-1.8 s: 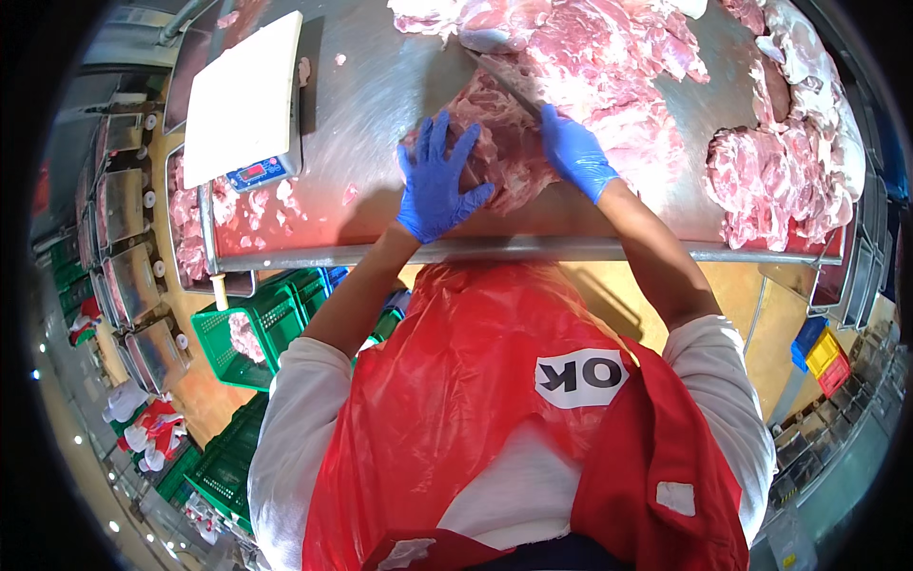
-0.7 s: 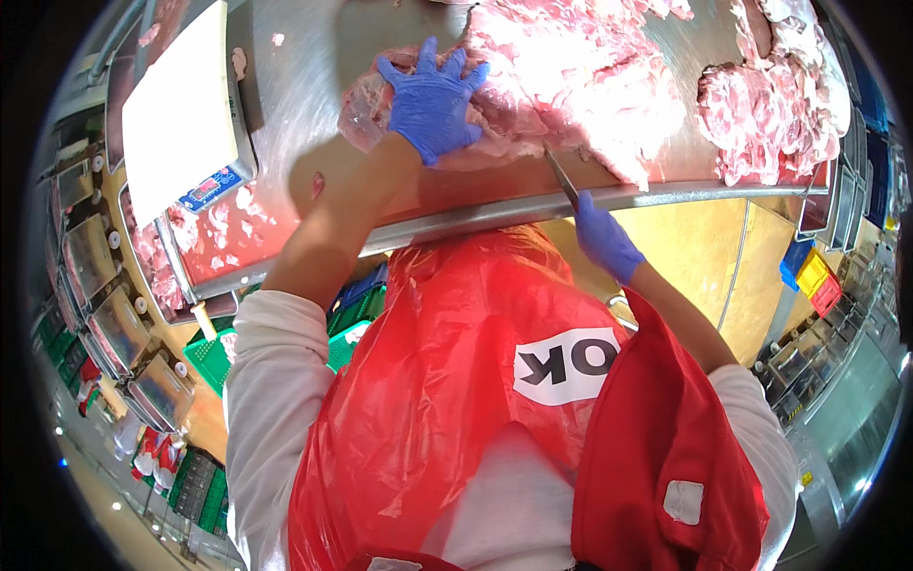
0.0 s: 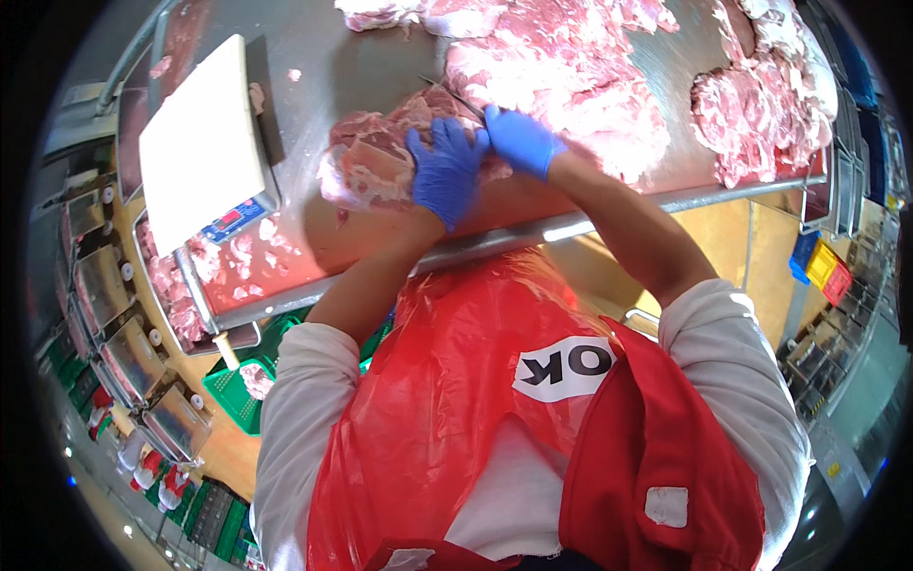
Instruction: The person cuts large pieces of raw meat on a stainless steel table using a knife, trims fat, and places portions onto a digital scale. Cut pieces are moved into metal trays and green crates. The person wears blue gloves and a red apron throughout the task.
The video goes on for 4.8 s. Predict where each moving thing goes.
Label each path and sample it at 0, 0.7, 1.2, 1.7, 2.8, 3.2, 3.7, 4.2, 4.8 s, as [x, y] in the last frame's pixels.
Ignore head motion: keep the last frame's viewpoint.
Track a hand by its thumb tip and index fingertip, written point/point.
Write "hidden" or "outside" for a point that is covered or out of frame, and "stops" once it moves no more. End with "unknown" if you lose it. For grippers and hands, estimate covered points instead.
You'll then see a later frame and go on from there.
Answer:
butcher knife with black handle: [474, 110] [436, 85] [503, 146] [410, 88] [434, 59] [197, 53] [164, 89] [187, 76] [178, 98]
large raw pork chunk: [404, 150] [379, 144] [359, 169] [395, 166] [395, 135] [194, 123] [186, 148] [189, 144] [179, 168]
left hand: [470, 167]/[478, 134] [413, 189]/[429, 178] [360, 202]/[308, 171] [371, 222]/[317, 202] [327, 153]/[304, 114] [139, 172]/[139, 156] [151, 209]/[134, 194] [173, 161]/[155, 124] [177, 174]/[162, 156]
right hand: [496, 130]/[497, 122] [459, 114]/[462, 107] [515, 186]/[521, 180] [424, 82]/[418, 82] [433, 86]/[415, 87] [195, 60]/[198, 59] [164, 100]/[177, 96] [178, 89]/[189, 84] [172, 113]/[184, 109]

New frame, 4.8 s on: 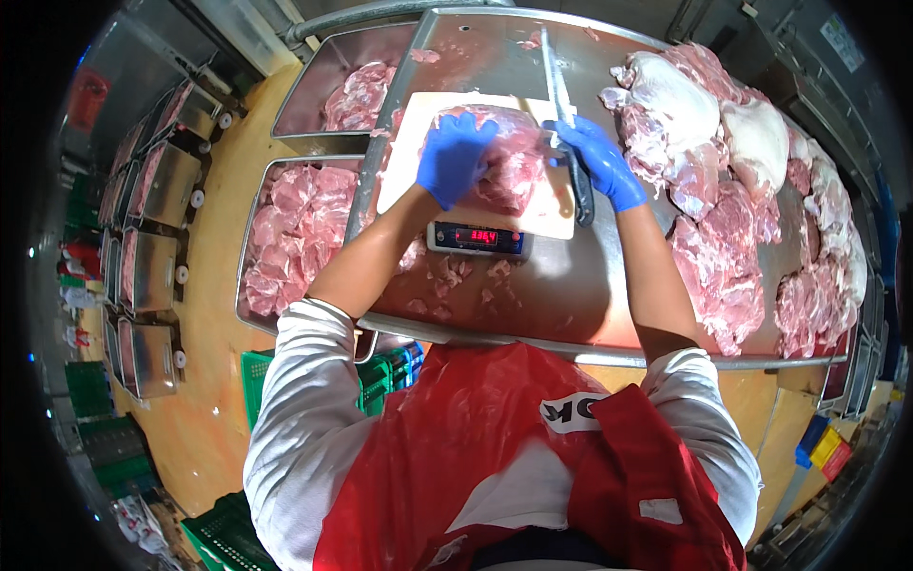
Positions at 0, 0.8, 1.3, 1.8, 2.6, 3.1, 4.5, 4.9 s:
butcher knife with black handle: [562, 117] [552, 177] [555, 206] [524, 175] [500, 209] [530, 254] [596, 182] [598, 156]
thick pork offcut: hidden hidden hidden hidden hidden [388, 123] [276, 67] hidden
left hand: [485, 161]/[487, 135] [531, 141]/[507, 122] [482, 128]/[481, 119] [489, 147]/[483, 132] [485, 119]/[477, 107] [366, 93]/[376, 90] [245, 30]/[242, 15] [421, 148]/[415, 106]
right hand: [557, 123]/[547, 127] [544, 186]/[544, 192] [549, 219]/[545, 224] [514, 173]/[516, 192] [490, 187]/[484, 187] [541, 265]/[539, 261] [587, 200]/[587, 212] [586, 165]/[584, 173]

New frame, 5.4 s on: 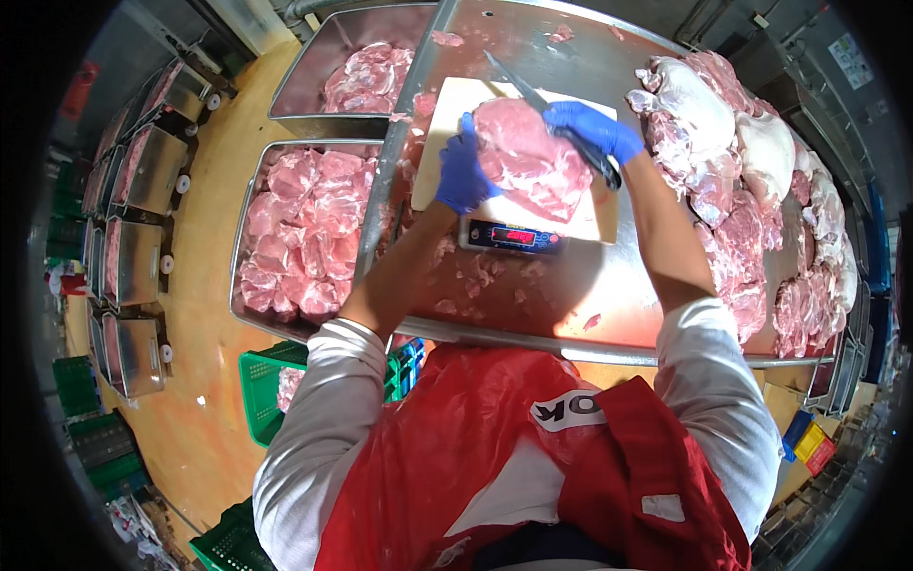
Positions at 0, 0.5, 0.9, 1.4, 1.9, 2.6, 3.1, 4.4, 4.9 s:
butcher knife with black handle: [546, 111] [625, 183] [586, 166] [540, 166] [528, 175] [511, 167] [588, 234] [530, 195] [622, 251]
large raw pork chunk: [531, 157] [543, 171] [539, 168] [541, 158] [537, 157] [542, 156] [543, 165] [544, 160] [554, 169]
pork trimming strip: hidden hidden hidden hidden hidden hidden [449, 203] [504, 200] [469, 241]
left hand: [499, 180]/[470, 114] [526, 129]/[521, 91] [514, 183]/[502, 135] [529, 204]/[514, 178] [515, 194]/[505, 189] [512, 192]/[490, 167] [444, 188]/[432, 181] [504, 208]/[495, 209] [450, 233]/[449, 237]
right hand: [544, 116]/[546, 128] [611, 191]/[603, 192] [583, 176]/[583, 157] [554, 197]/[561, 192] [553, 211]/[554, 201] [538, 211]/[540, 202] [611, 261]/[614, 251] [554, 223]/[555, 209] [646, 269]/[642, 257]

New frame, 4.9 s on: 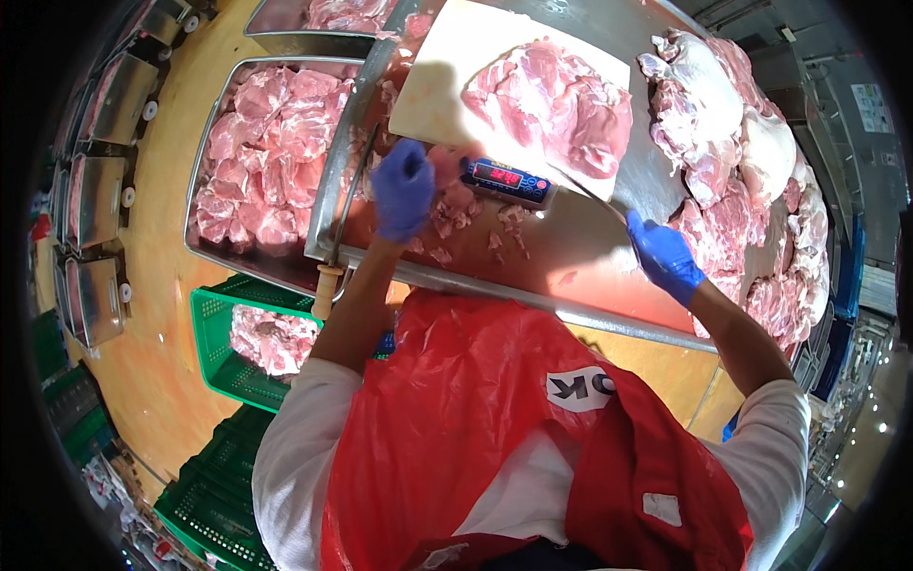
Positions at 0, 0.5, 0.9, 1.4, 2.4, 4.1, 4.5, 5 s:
butcher knife with black handle: [611, 210] [687, 177] [674, 210] [656, 256] [658, 237] [574, 101] [500, 112] [601, 170]
pork trimming strip: [447, 174] [426, 221] [453, 220] [435, 224] hidden hidden hidden hidden
left hand: [426, 163]/[424, 168] [415, 220]/[406, 189] [452, 242]/[453, 220] [431, 235]/[436, 220] [454, 36]/[445, 12] [498, 146]/[489, 125] [490, 142]/[485, 133] [521, 152]/[509, 125]
right hand: [634, 234]/[631, 220] [674, 184]/[666, 190] [659, 221]/[651, 225] [646, 261]/[639, 266] [645, 237]/[638, 241] [575, 124]/[580, 123] [525, 149]/[529, 141] [617, 212]/[620, 200]

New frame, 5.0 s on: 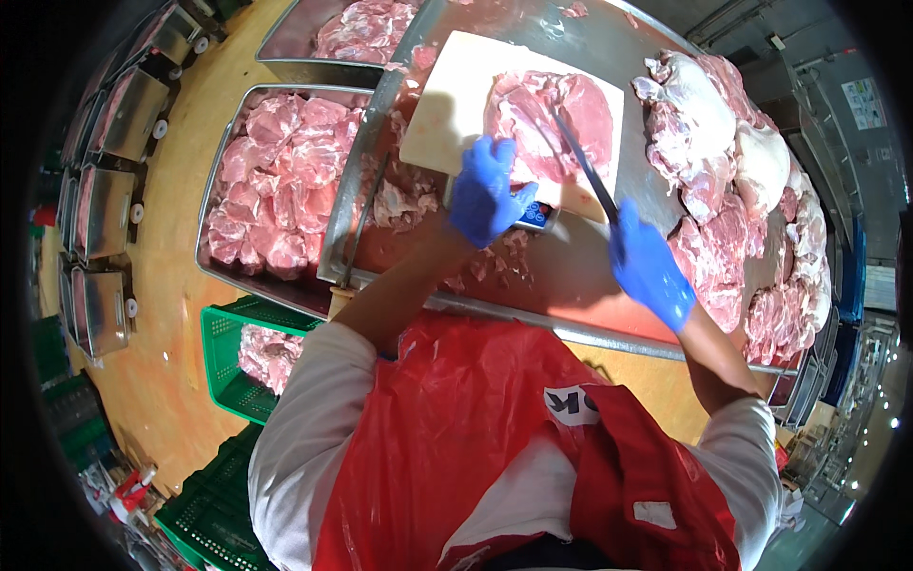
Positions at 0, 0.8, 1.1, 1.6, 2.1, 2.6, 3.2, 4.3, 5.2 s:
butcher knife with black handle: [601, 193] [594, 246] [638, 227] [672, 191] [628, 109] [597, 111] [584, 110] [652, 147] [598, 108]
large raw pork chunk: [551, 126] [564, 127] [564, 127] [564, 127] [559, 125] [548, 126] [533, 119] [543, 123] [539, 123]
small pork trimming: hidden [427, 150] [440, 250] outside hidden hidden hidden hidden hidden
small pork scrap: hidden hidden hidden hidden hidden hidden [525, 166] [455, 248] hidden
left hand: [525, 179]/[514, 153] [426, 157]/[425, 149] [429, 232]/[443, 217] [481, 38]/[477, 9] [510, 137]/[497, 79] [515, 129]/[523, 93] [524, 149]/[520, 132] [443, 230]/[457, 228] [531, 137]/[504, 96]
right hand: [617, 232]/[620, 221] [609, 277]/[616, 268] [625, 247]/[623, 252] [666, 187]/[660, 186] [625, 109]/[616, 113] [596, 108]/[584, 111] [579, 123]/[582, 127] [646, 153]/[635, 157] [600, 110]/[587, 121]

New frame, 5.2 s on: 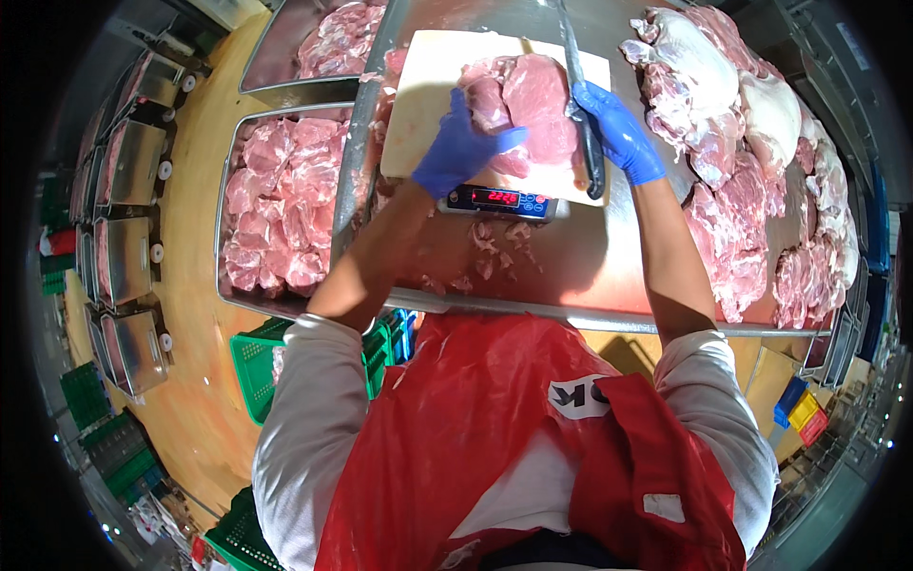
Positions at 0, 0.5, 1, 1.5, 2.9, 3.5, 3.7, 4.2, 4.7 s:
butcher knife with black handle: [578, 86] [583, 49] [557, 104] [590, 169] [616, 225] [475, 107] [549, 180] [635, 238] [648, 198]
large raw pork chunk: [521, 111] [504, 96] [494, 110] [509, 108] [520, 114] [529, 88] [521, 100] stops
pork trimming slice: hidden hidden hidden hidden hidden [475, 128] [474, 146] [453, 272] hidden
left hand: [511, 128]/[479, 90] [483, 73]/[431, 32] [458, 116]/[485, 57] [514, 84]/[515, 52] [527, 97]/[520, 77] [481, 134]/[464, 141] [475, 147]/[455, 149] [448, 270]/[462, 256] [422, 30]/[422, 38]
right hand: [580, 87]/[569, 102] [572, 49]/[557, 57] [556, 109]/[549, 122] [614, 189]/[611, 174] [638, 252]/[642, 243] [500, 137]/[507, 128] [576, 208]/[574, 197] [626, 262]/[631, 262] [635, 215]/[632, 223]

